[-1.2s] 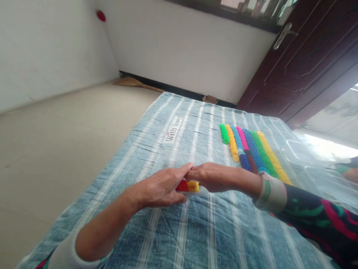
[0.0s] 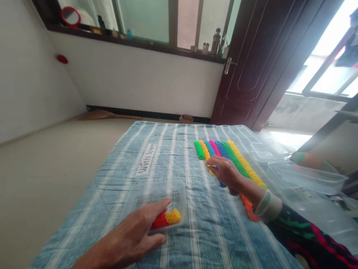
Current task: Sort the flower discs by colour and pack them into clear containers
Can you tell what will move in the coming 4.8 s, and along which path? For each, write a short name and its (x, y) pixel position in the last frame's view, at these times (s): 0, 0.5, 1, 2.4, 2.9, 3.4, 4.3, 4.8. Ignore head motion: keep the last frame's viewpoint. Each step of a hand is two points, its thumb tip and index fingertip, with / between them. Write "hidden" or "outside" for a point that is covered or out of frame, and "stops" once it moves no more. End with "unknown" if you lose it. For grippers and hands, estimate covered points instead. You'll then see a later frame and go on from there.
left hand: (159, 240)/(170, 201) (151, 239)/(163, 206) (158, 211)/(164, 188) unknown
right hand: (210, 167)/(207, 169) (216, 174)/(214, 174) (202, 190)/(201, 189) (191, 161)/(194, 156) stops

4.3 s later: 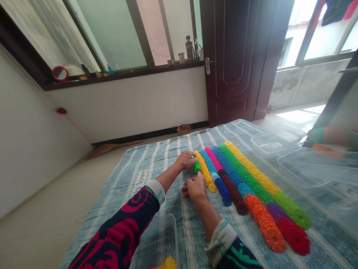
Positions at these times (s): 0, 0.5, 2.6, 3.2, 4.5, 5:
stack of green flower discs: (196, 167) (197, 168) (180, 175) (141, 263) outside outside
left hand: (196, 160)/(197, 158) (193, 164)/(196, 164) (180, 170)/(175, 172) (152, 241)/(142, 250) (158, 268)/(153, 257) unknown
right hand: (187, 180)/(191, 174) (187, 179)/(190, 175) (172, 187)/(172, 175) outside (167, 244)/(158, 229) (161, 261)/(146, 250)

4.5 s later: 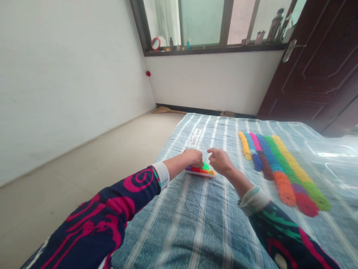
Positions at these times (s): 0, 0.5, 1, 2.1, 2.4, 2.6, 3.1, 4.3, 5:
right hand: (212, 159)/(206, 153) (206, 165)/(198, 159) (207, 166)/(196, 162) (205, 168)/(203, 166) (205, 167)/(204, 165) (205, 167)/(202, 163) (208, 167)/(204, 164) (221, 146)/(214, 145) (246, 156)/(244, 147)

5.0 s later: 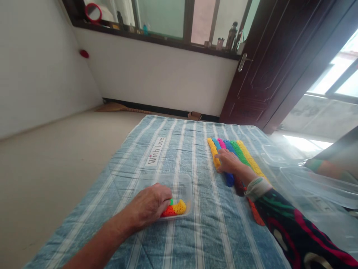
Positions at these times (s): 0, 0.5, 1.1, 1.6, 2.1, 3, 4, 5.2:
stack of yellow flower discs: (218, 165) (218, 164) (217, 163) (217, 162) (217, 161) (216, 159) (178, 201) (178, 203)
left hand: (169, 201)/(165, 211) (167, 202)/(165, 211) (167, 203)/(168, 209) (166, 202)/(166, 210) (166, 202)/(168, 209) (167, 201)/(168, 208) (168, 205)/(177, 189) (176, 204)/(182, 200)

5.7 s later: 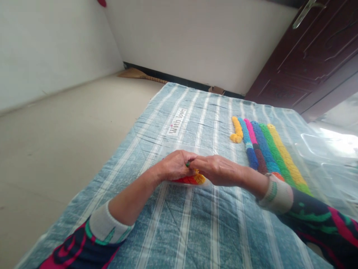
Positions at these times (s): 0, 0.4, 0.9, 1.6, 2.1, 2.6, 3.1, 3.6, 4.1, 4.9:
stack of green flower discs: (187, 164) (190, 165) (180, 163) (167, 160) stops
stack of yellow flower discs: (195, 171) (193, 170) (194, 167) (195, 170) (199, 174) (199, 173) (200, 173) (199, 171) (199, 171) (201, 176)
left hand: (194, 173)/(201, 172) (196, 175)/(196, 178) (200, 176)/(196, 179) (198, 175)/(196, 178) (203, 179)/(199, 180) (199, 177)/(193, 176) (198, 179)/(195, 177) (198, 179)/(197, 177) (198, 180)/(201, 173) (206, 175)/(198, 182)
right hand: (202, 171)/(194, 175) (203, 175)/(197, 179) (203, 182)/(196, 181) (199, 180)/(199, 180) (202, 176)/(198, 179) (203, 171)/(196, 175) (201, 175)/(197, 175) (201, 170)/(197, 172) (218, 156)/(212, 160) (246, 132)/(240, 129)

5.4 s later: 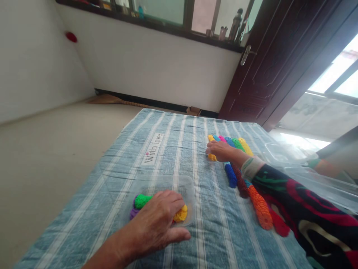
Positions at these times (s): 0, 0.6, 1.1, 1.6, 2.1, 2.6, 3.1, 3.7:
small stack of yellow flower discs: (212, 156) (209, 155) (147, 195) (148, 198) (145, 195) (146, 192) stops
left hand: (188, 237)/(184, 217) (183, 240)/(180, 227) (184, 235)/(182, 220) (183, 236)/(181, 222) (180, 231)/(182, 220) (179, 226)/(184, 212) (179, 227)/(182, 220) (183, 237)/(181, 225)
right hand: (215, 154)/(210, 156) (212, 155)/(212, 159) (145, 192)/(152, 195) (144, 198)/(149, 198) (145, 190)/(148, 191) (161, 175)/(159, 175) (214, 157)/(217, 152) (218, 158)/(218, 156)

